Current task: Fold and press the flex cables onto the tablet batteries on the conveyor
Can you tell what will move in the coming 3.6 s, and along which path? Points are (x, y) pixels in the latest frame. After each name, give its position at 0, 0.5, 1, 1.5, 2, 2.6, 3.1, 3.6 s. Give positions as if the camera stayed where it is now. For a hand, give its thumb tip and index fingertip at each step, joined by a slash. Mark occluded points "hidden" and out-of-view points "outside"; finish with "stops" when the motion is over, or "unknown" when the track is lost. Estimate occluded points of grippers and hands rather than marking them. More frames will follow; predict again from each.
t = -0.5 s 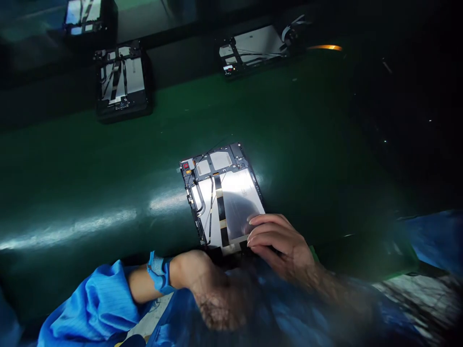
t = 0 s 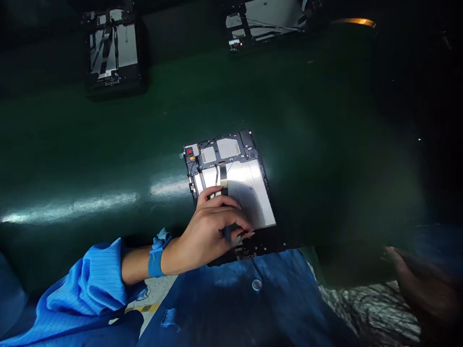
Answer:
opened tablet with silver battery: (230, 195) (229, 189) (227, 187) stops
black flex cable: hidden (225, 246) (220, 263) (236, 258) (238, 262) (224, 223) (234, 269) (241, 260)
left hand: (248, 230)/(249, 230) (249, 233)/(246, 232) (243, 230)/(247, 232) (240, 220)/(246, 222) (240, 223)/(244, 223) (244, 233)/(246, 230) (239, 222)/(246, 224) (241, 222)/(247, 223)

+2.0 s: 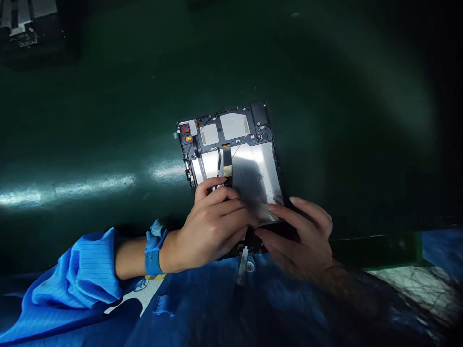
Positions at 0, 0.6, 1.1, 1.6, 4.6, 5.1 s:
black flex cable: (243, 264) (228, 221) (239, 274) (247, 264) (247, 192) (247, 194)
left hand: (246, 220)/(250, 220) (250, 233)/(253, 231) (245, 220)/(253, 223) (247, 219)/(254, 221) (252, 190)/(238, 190) (250, 190)/(237, 189)
right hand: (262, 231)/(257, 231) (263, 235)/(253, 238) (271, 227)/(262, 227) (263, 231)/(256, 232) (263, 233)/(257, 232) unknown

